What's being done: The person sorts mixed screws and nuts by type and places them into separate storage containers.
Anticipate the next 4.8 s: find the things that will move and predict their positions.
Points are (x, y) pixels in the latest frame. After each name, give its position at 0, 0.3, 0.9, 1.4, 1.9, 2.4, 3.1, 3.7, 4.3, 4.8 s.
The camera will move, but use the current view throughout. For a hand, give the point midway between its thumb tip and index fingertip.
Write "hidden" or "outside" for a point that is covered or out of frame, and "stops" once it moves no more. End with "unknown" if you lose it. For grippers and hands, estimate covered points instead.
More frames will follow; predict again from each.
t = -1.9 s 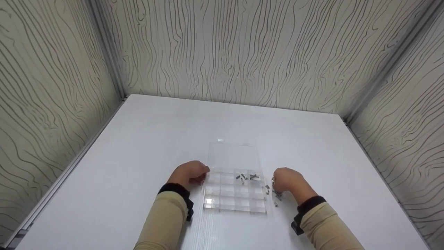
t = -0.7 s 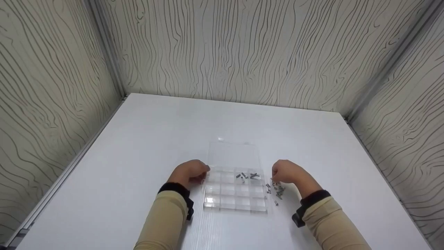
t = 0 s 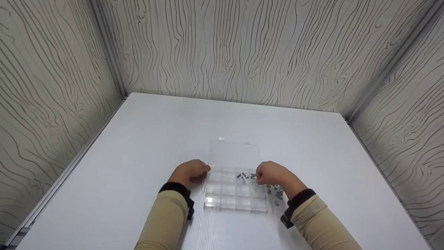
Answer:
small metal screw: (258, 181) (256, 190) hidden hidden hidden hidden hidden hidden hidden hidden
long metal screw: hidden hidden hidden hidden (274, 186) (266, 181) (255, 188) stops
right hand: (266, 188) (266, 189) (281, 190) (285, 200) (282, 198) (273, 188) (267, 189) (277, 185) (274, 190) (274, 184)

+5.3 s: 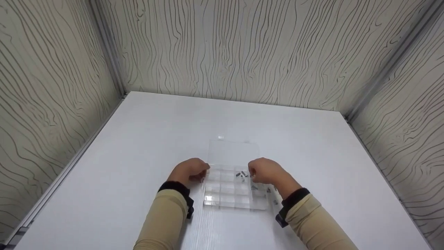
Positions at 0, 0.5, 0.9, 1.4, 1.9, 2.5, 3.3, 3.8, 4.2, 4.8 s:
short metal screw: (251, 176) (242, 182) (238, 182) stops
short metal screw: hidden hidden hidden (268, 189) (267, 188) (266, 176) (245, 182) (244, 187) stops
right hand: (259, 183) (250, 188) (259, 182) (275, 194) (274, 195) (273, 183) (253, 186) (270, 186) (274, 198) (272, 197)

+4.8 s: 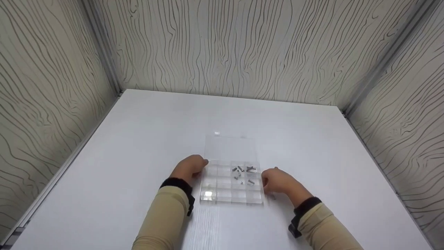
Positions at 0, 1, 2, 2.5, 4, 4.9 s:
short metal screw: (264, 185) (264, 180) (260, 170) (242, 175) (234, 183) (234, 183)
short metal screw: (273, 198) (273, 198) (273, 198) (273, 198) (274, 198) (262, 175)
right hand: (270, 193) (270, 187) (265, 176) (249, 181) (279, 201) (269, 183)

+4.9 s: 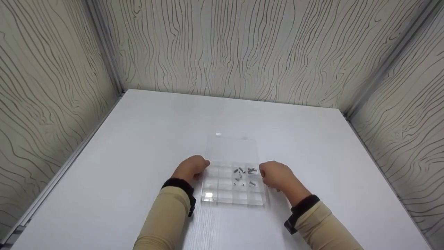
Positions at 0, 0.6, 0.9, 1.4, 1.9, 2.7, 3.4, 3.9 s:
short metal screw: (263, 176) (246, 178) (244, 179) (240, 184) stops
small metal nut: hidden hidden hidden hidden hidden (275, 174) (273, 173) (257, 185)
right hand: (270, 185) (251, 184) (250, 184) (261, 178) (280, 175) (282, 182) (279, 183) (264, 192)

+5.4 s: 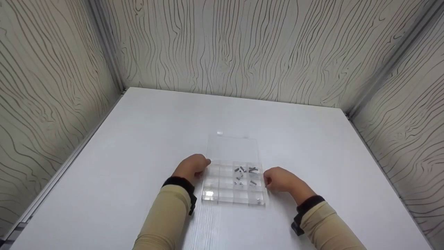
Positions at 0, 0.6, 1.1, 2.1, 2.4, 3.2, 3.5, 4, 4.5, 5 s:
tiny metal screw: (266, 186) (264, 181) (249, 184) (239, 195) stops
tiny metal screw: hidden hidden hidden hidden (265, 175) (266, 174) (267, 169) (252, 177) (247, 184) (245, 197)
right hand: (274, 191) (272, 187) (258, 189) (270, 184) (270, 184) (272, 180) (272, 174) (259, 182) (252, 189) (259, 185)

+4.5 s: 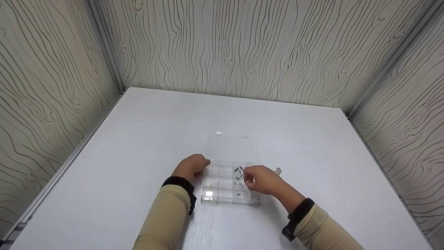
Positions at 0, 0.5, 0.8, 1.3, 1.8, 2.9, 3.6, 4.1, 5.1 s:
tiny metal screw: (246, 183) (245, 197) stops
small metal nut: hidden hidden hidden hidden (273, 182) (259, 197) stops
small metal nut: hidden hidden hidden hidden hidden hidden hidden (272, 183) (260, 186)
right hand: (252, 189) (259, 185) (270, 180) (282, 187) (281, 188) (269, 184) (278, 187) (278, 187) (266, 192)

